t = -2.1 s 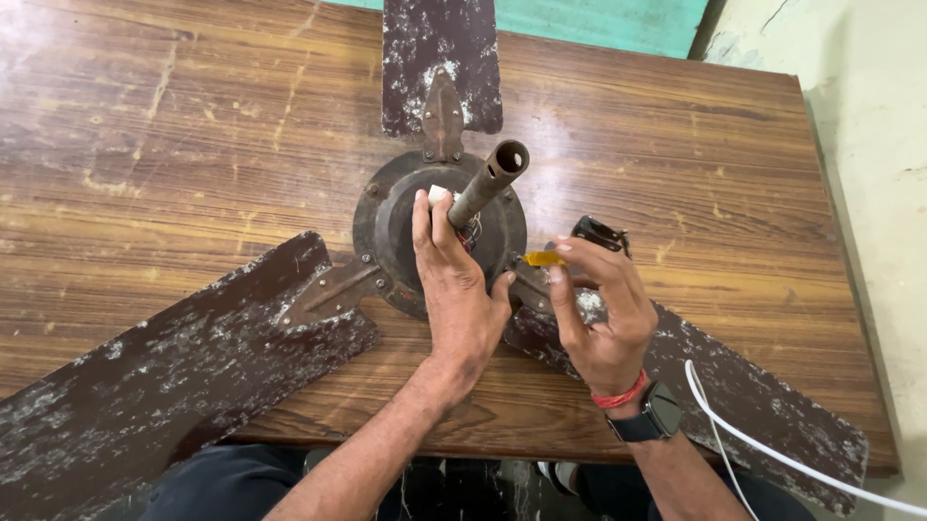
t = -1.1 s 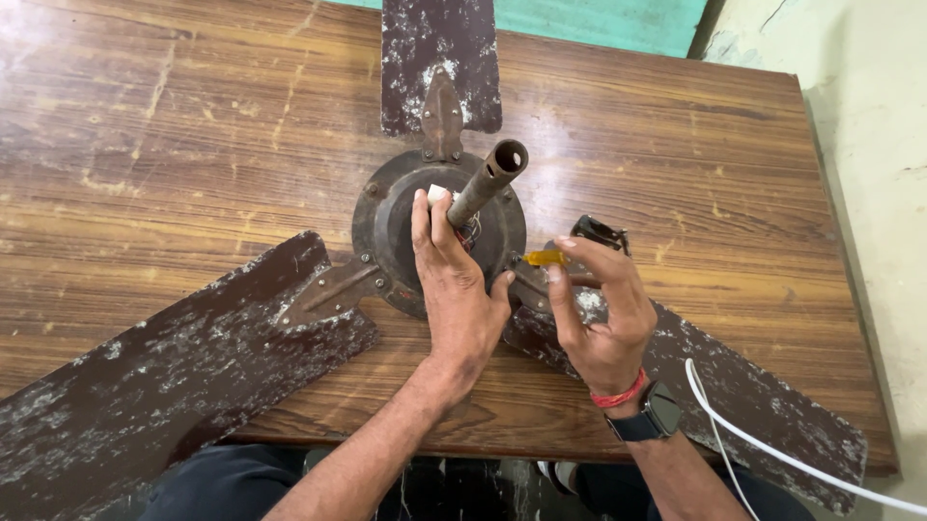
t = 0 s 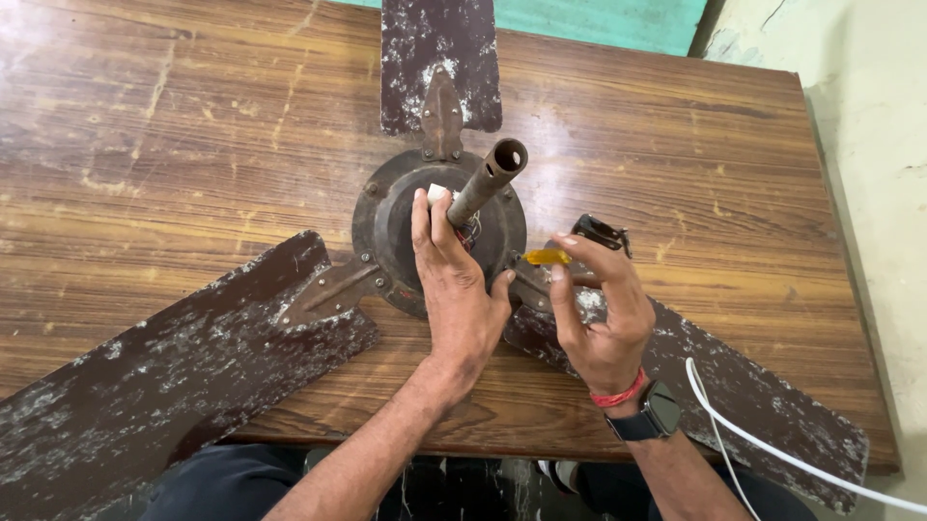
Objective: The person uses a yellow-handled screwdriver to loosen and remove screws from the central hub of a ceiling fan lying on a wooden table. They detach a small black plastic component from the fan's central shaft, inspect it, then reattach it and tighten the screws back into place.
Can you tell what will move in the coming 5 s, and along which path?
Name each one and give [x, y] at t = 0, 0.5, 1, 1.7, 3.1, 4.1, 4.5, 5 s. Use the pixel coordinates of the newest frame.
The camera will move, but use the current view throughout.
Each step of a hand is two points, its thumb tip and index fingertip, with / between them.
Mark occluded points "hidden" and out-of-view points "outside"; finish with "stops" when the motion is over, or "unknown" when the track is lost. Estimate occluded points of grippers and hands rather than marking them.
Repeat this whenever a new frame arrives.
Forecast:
yellow-handled screwdriver: [545, 258] [539, 259] [540, 259] [548, 257] [494, 352] [525, 303] [541, 273] [525, 270]
left hand: [506, 271]/[439, 192] [507, 268]/[439, 192] [507, 267]/[440, 190] [507, 266]/[441, 190] [472, 247]/[454, 181] [484, 270]/[439, 183] stops
right hand: [555, 270]/[564, 245] [545, 271]/[554, 251] [544, 273]/[556, 251] [553, 270]/[562, 245] [476, 359]/[472, 333] [512, 318]/[503, 303] [539, 260]/[540, 234] [527, 264]/[528, 242]

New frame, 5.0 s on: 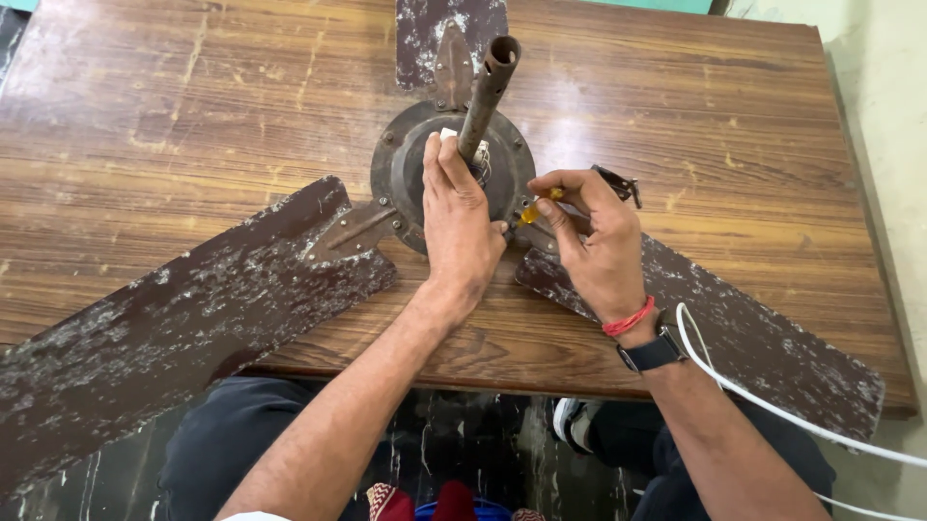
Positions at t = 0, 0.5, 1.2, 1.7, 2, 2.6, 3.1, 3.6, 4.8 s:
yellow-handled screwdriver: [536, 210] [532, 215] [527, 221] [531, 228] [523, 234] [526, 223] [531, 227] [535, 228] [536, 222]
left hand: [497, 217]/[450, 133] [499, 219]/[451, 135] [500, 227]/[461, 145] [503, 227]/[461, 147] [502, 224]/[465, 146] [506, 223]/[463, 142] [504, 226]/[469, 138] [501, 225]/[469, 134] [508, 223]/[472, 129]
right hand: [538, 205]/[538, 182] [534, 214]/[524, 195] [524, 218]/[516, 191] [547, 221]/[535, 204] [534, 236]/[518, 217] [534, 224]/[517, 192] [544, 234]/[539, 213] [556, 223]/[552, 205] [546, 224]/[542, 201]

